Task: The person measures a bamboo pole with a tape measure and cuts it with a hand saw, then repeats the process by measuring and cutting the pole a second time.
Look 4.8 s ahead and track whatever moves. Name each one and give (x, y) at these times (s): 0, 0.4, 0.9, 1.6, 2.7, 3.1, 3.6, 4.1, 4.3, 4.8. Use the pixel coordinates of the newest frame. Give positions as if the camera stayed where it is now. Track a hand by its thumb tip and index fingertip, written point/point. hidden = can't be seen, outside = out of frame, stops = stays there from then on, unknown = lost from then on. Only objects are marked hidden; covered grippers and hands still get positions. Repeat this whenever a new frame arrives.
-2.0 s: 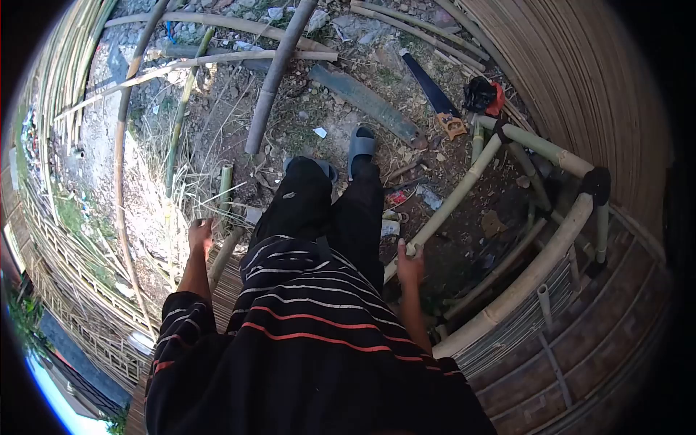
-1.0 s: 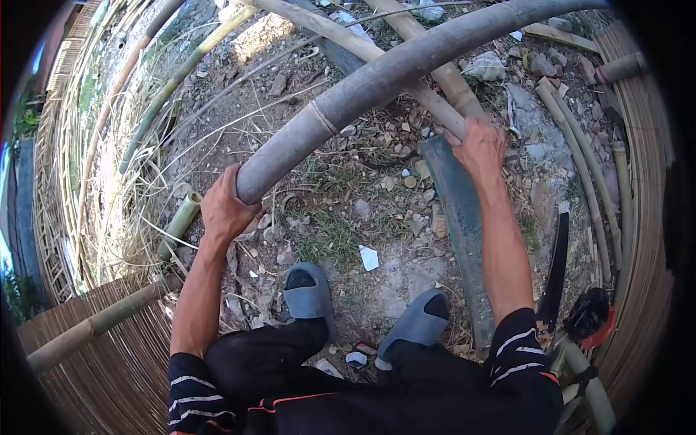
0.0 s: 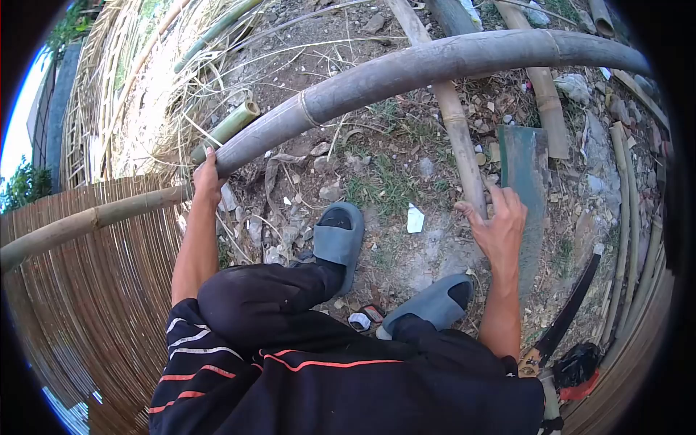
thick gray bamboo pole: (446, 58) (461, 32) (452, 49) (420, 36) (412, 19) (438, 50) stops
thin tan bamboo pole: (424, 38) (409, 57) (383, 40) (392, 92) stops
white and black tape measure: (360, 321) (360, 321) (360, 321) (360, 321) (360, 321) (360, 321) (362, 321) (362, 326) (355, 342) (485, 352)
left hand: (210, 146)/(216, 157) (193, 137)/(203, 133) (225, 142)/(228, 144) (216, 128)/(225, 136) (206, 124)/(203, 134) (219, 91)/(202, 102) (252, 56)/(235, 57) (263, 47)/(263, 38) (255, 58)/(251, 54) (342, 147)/(341, 130)
right hand: (458, 207)/(488, 182) (429, 209)/(441, 199) (411, 225)/(438, 194) (446, 262)/(472, 238) (431, 364)/(433, 364) (397, 345)/(403, 342) (349, 326)/(349, 319) (349, 334)/(354, 322) (357, 340)/(360, 336) (473, 348)/(472, 347)

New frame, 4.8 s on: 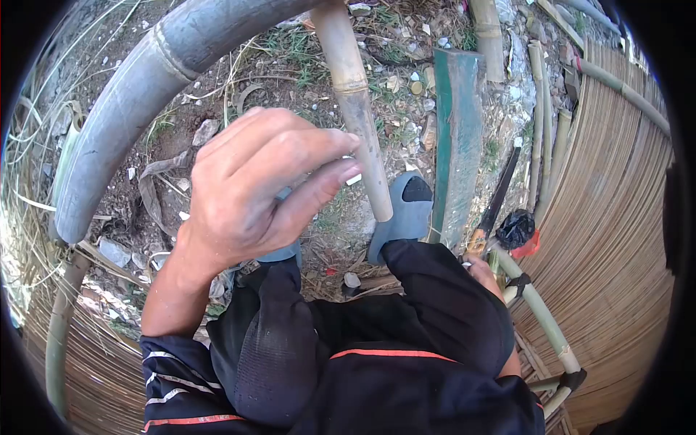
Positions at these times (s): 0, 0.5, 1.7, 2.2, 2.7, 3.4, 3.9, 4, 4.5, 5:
white and black tape measure: (470, 266) (332, 161) outside outside outside outside outside outside outside outside
left hand: (341, 166)/(343, 139) (330, 208)/(289, 159) (61, 243)/(70, 237) (58, 232)/(66, 226) (278, 5)/outside outside outside outside outside outside
right hand: (462, 270)/(457, 267) (323, 113)/(283, 152) outside outside outside outside outside outside outside outside

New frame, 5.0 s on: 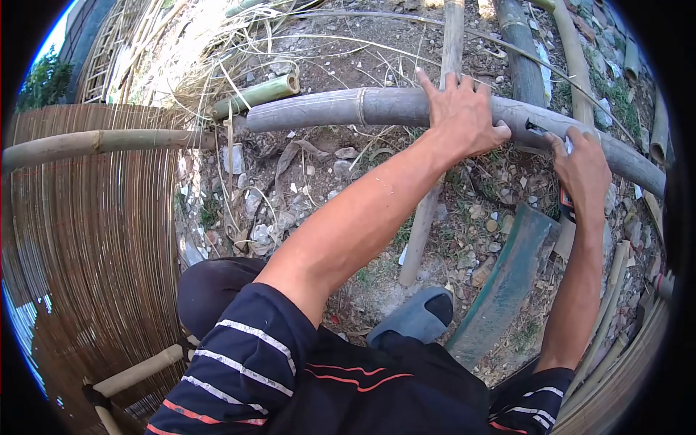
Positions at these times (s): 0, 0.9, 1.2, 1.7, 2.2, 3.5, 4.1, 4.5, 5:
thick gray bamboo pole: (517, 120) (517, 120) (517, 120) (517, 111) (526, 110) (512, 104) stops
white and black tape measure: (567, 145) (531, 322) stops
hand saw with wooden handle: hidden (509, 389) (498, 387) (516, 394) (588, 229) (529, 181) (503, 238) (519, 164) (516, 183)
left hand: (501, 130)/(478, 90) (477, 93)/(456, 61) (494, 107)/(475, 76) (501, 118)/(479, 88) (500, 105)/(472, 92) (492, 96)/(477, 77) (495, 104)/(477, 81) (499, 88)/(471, 87) (483, 124)/(472, 91)
right hand: (552, 135)/(570, 137) (474, 401)/(481, 407) (435, 408)/(448, 415) (455, 433)/(466, 426) (534, 381)/(529, 349) (494, 295)/(495, 285) (467, 380)/(468, 365) (506, 293)/(497, 282) (494, 321)/(488, 307)

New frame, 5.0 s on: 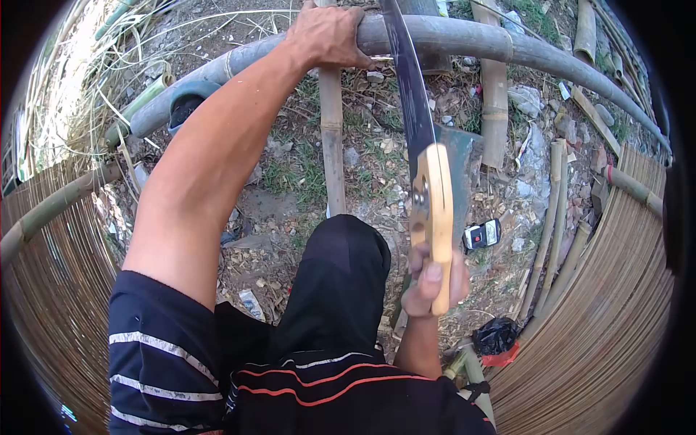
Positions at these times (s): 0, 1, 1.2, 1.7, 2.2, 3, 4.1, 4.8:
hand saw with wooden handle: (416, 114) (422, 132) (395, 23) (415, 99) (422, 136) (421, 151) (408, 82) (389, 11)
left hand: (370, 59)/(352, 29) (359, 54)/(346, 27) stops
right hand: (433, 262)/(424, 246) (436, 295)/(420, 287) (428, 135)/(421, 155) (437, 246)/(421, 239) (434, 281)/(418, 276) (427, 288)/(416, 280) (422, 219)/(417, 221) (414, 126)/(415, 151)

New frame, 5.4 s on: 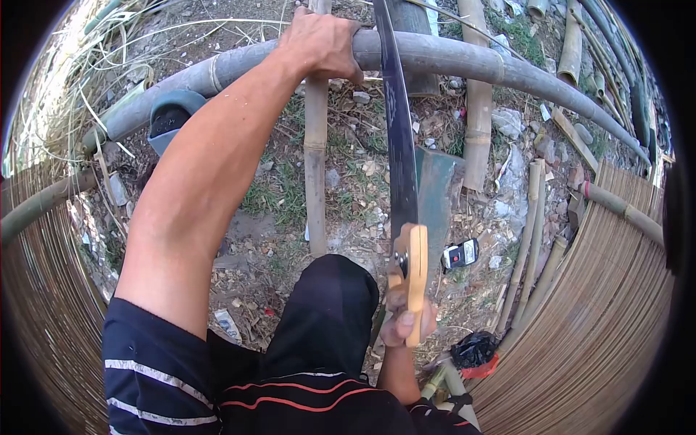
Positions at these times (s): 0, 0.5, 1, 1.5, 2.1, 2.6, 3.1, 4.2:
hand saw with wooden handle: (402, 163) (404, 172) (400, 102) (387, 35) (400, 157) (398, 154) (395, 85) (394, 159)
right hand: (407, 309)/(400, 296) (407, 325)/(395, 310) (410, 241)/(399, 245) (405, 148)/(400, 174) (401, 299)/(392, 291) (401, 301)/(390, 293) (398, 212)/(393, 224) (395, 287)/(387, 282)

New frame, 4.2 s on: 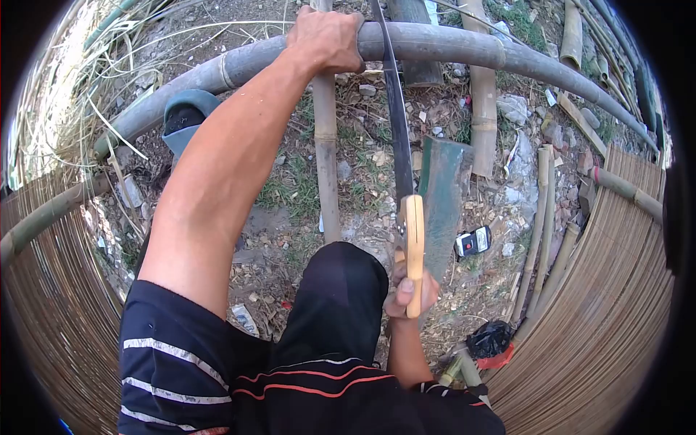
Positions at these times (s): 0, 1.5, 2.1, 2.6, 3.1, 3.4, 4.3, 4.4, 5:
hand saw with wooden handle: (401, 147) (390, 22) (402, 157) (401, 140) (396, 56) (403, 150) (400, 131) (392, 44) (401, 160)
right hand: (407, 271)/(399, 267) (400, 123)/(404, 150) (406, 277)/(401, 265) (406, 279)/(400, 274) (405, 165)/(405, 182) (411, 285)/(404, 275) (405, 247)/(402, 249) (401, 154)/(404, 176) (409, 289)/(399, 279)

